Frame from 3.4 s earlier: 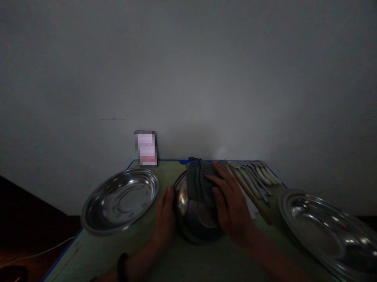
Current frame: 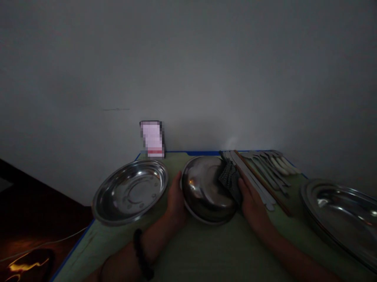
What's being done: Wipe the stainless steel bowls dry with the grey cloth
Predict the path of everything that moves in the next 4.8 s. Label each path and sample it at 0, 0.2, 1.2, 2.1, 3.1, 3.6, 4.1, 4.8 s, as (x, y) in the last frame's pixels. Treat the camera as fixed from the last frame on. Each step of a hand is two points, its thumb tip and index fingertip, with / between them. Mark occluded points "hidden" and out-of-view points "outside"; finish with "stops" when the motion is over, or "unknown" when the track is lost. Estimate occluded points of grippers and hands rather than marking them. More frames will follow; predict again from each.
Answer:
grey cloth: (230, 179) (224, 176) (207, 186) (206, 159) (215, 181) (202, 178) (201, 184) (219, 173)
steel bowl with dotted base: hidden (208, 189) (199, 179) (213, 191) (212, 194) (207, 196) (208, 202) (212, 194)
right hand: (239, 180)/(236, 165) (231, 183)/(233, 164) (207, 203)/(216, 172) (204, 158)/(209, 161) (217, 185)/(219, 166) (209, 179)/(201, 167) (203, 190)/(201, 171) (222, 174)/(224, 163)

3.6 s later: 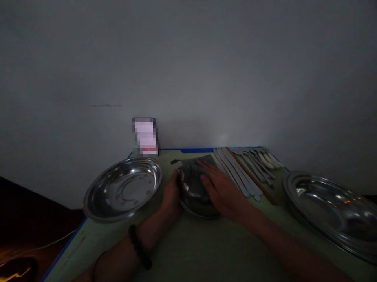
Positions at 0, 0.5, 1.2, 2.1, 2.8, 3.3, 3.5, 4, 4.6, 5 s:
grey cloth: (196, 174) (194, 179) (211, 169) (218, 141) (234, 118) (244, 126) (228, 133) (243, 127) (248, 121) (229, 136)
steel bowl with dotted base: (200, 191) (202, 196) (205, 189) (210, 175) (198, 163) (192, 135) (209, 163) (198, 138) (202, 141) (210, 166)
left hand: (180, 171)/(188, 172) (184, 171)/(187, 167) (175, 172)/(186, 173) (180, 136)/(181, 173) (203, 132)/(191, 158) (136, 96)/(145, 116) (189, 129)/(190, 142) (152, 99)/(156, 123) (169, 103)/(174, 124) (203, 134)/(199, 155)
right hand: (202, 174)/(195, 163) (197, 185)/(194, 168) (214, 169)/(216, 160) (221, 141)/(217, 130) (238, 109)/(227, 118) (247, 107)/(225, 126) (224, 127)/(221, 145) (248, 109)/(229, 128) (248, 109)/(235, 133) (229, 127)/(225, 145)

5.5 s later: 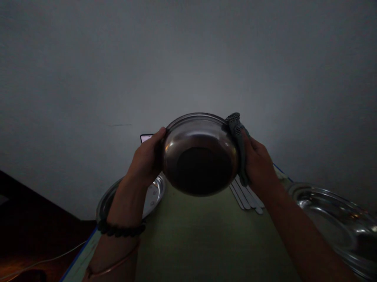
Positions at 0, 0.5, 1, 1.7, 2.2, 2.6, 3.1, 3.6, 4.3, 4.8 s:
grey cloth: (239, 145) (226, 148) (218, 156) (217, 159) (245, 143) (247, 142) (224, 151) (237, 150) (238, 148) (242, 148)
steel bowl with dotted base: (200, 154) (203, 177) (201, 186) (204, 189) (209, 152) (207, 151) (204, 186) (201, 142) (203, 160) (210, 139)
left hand: (166, 128)/(173, 138) (191, 145)/(189, 157) (199, 149)/(193, 165) (199, 150)/(199, 164) (177, 135)/(180, 143) (175, 129)/(182, 143) (192, 144)/(193, 157) (162, 133)/(174, 137) (175, 132)/(178, 144) (179, 139)/(185, 136)
right hand: (240, 130)/(228, 146) (223, 141)/(215, 152) (213, 147)/(214, 163) (212, 149)/(211, 163) (242, 128)/(226, 137) (244, 128)/(226, 136) (224, 141)/(214, 151) (245, 139)/(228, 134) (240, 134)/(225, 141) (247, 138)/(227, 134)

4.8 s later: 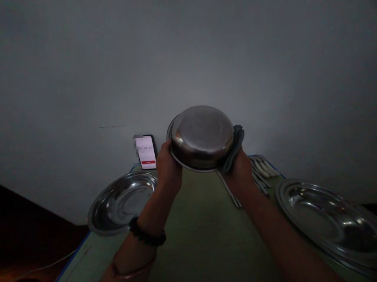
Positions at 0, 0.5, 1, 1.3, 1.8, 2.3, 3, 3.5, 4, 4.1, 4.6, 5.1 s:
grey cloth: (234, 147) (221, 148) (212, 155) (202, 153) (187, 208) (202, 207) stops
steel bowl with dotted base: (201, 139) (188, 145) (182, 161) (168, 148) (155, 141) (186, 162) (239, 172) (249, 177) (273, 226) (279, 230) (336, 262) (345, 261)
stack of nested steel bowls: (327, 222) (327, 222) (327, 222) (327, 222) (327, 222) (327, 222) (326, 223) (343, 233) (274, 186) (276, 190) (330, 217) (331, 223)
left hand: (171, 140)/(176, 137) (162, 141)/(169, 144) (153, 136)/(177, 148) (151, 151)/(154, 145) (147, 147)/(141, 137) (174, 159)/(172, 147) (217, 162)/(211, 152) (221, 158)/(219, 156) (225, 162)/(237, 167) (226, 160)/(241, 170) (280, 188)/(268, 176) (272, 201)/(276, 193)
right hand: (238, 137)/(220, 134) (231, 135)/(214, 139) (215, 158)/(214, 161) (210, 151)/(203, 153) (190, 217)/(187, 209) (212, 193)/(207, 192) (316, 202)/(310, 188) (318, 192)/(313, 190) (277, 160)/(271, 153) (275, 166)/(269, 152) (317, 188)/(313, 185) (293, 180)/(288, 167)

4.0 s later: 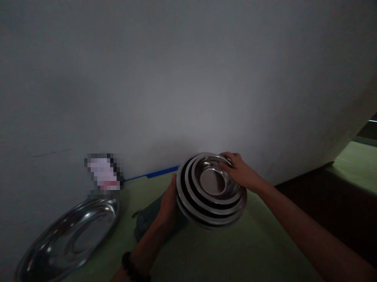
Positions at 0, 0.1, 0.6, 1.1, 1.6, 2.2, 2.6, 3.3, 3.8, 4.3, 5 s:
grey cloth: (150, 219) (150, 219) (150, 219) (150, 219) (154, 226) (150, 214) (158, 191) (162, 161) (161, 156) (153, 170) (157, 185)
steel bowl with dotted base: (207, 221) (210, 223) (259, 233) (260, 230) hidden hidden hidden hidden hidden hidden hidden
stack of nested steel bowls: (212, 186) (214, 189) (256, 199) (257, 204) (250, 200) stops
shiny steel bowl: (70, 238) (70, 238) (70, 238) (70, 238) (70, 238) (75, 240) (74, 237) (141, 167) (148, 181) (159, 196) (160, 198)
left hand: (176, 174)/(190, 175) (176, 172)/(193, 177) (224, 185)/(218, 177) (218, 198)/(221, 190) (114, 238)/(110, 230) (112, 239)/(104, 253) (82, 252)/(79, 258) (123, 190)/(124, 165) (121, 184)/(131, 176) (144, 195)/(149, 188) (144, 195)/(154, 190)
right hand: (220, 163)/(217, 157) (220, 168)/(216, 156) (251, 178)/(250, 176) (234, 176)/(232, 166) (147, 247)/(146, 222) (148, 226)/(148, 215) (161, 180)/(159, 182) (164, 163)/(168, 151) (169, 158)/(167, 151) (154, 164)/(155, 163) (153, 183)/(157, 180)

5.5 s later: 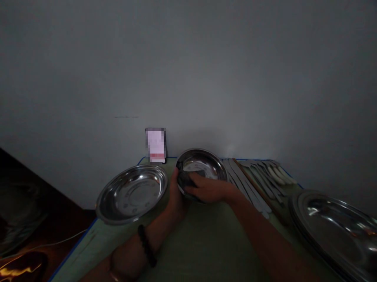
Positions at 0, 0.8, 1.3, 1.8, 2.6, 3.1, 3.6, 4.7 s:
grey cloth: (186, 180) (190, 168) (190, 180) (203, 175) (203, 181) (210, 167) (194, 179) (200, 195)
right hand: (185, 188)/(183, 181) (184, 174)/(181, 164) (188, 194)/(188, 192) (211, 176)/(206, 178) (202, 189)/(199, 184) (209, 169)/(204, 162) (186, 183)/(182, 179) (184, 183)/(179, 183)

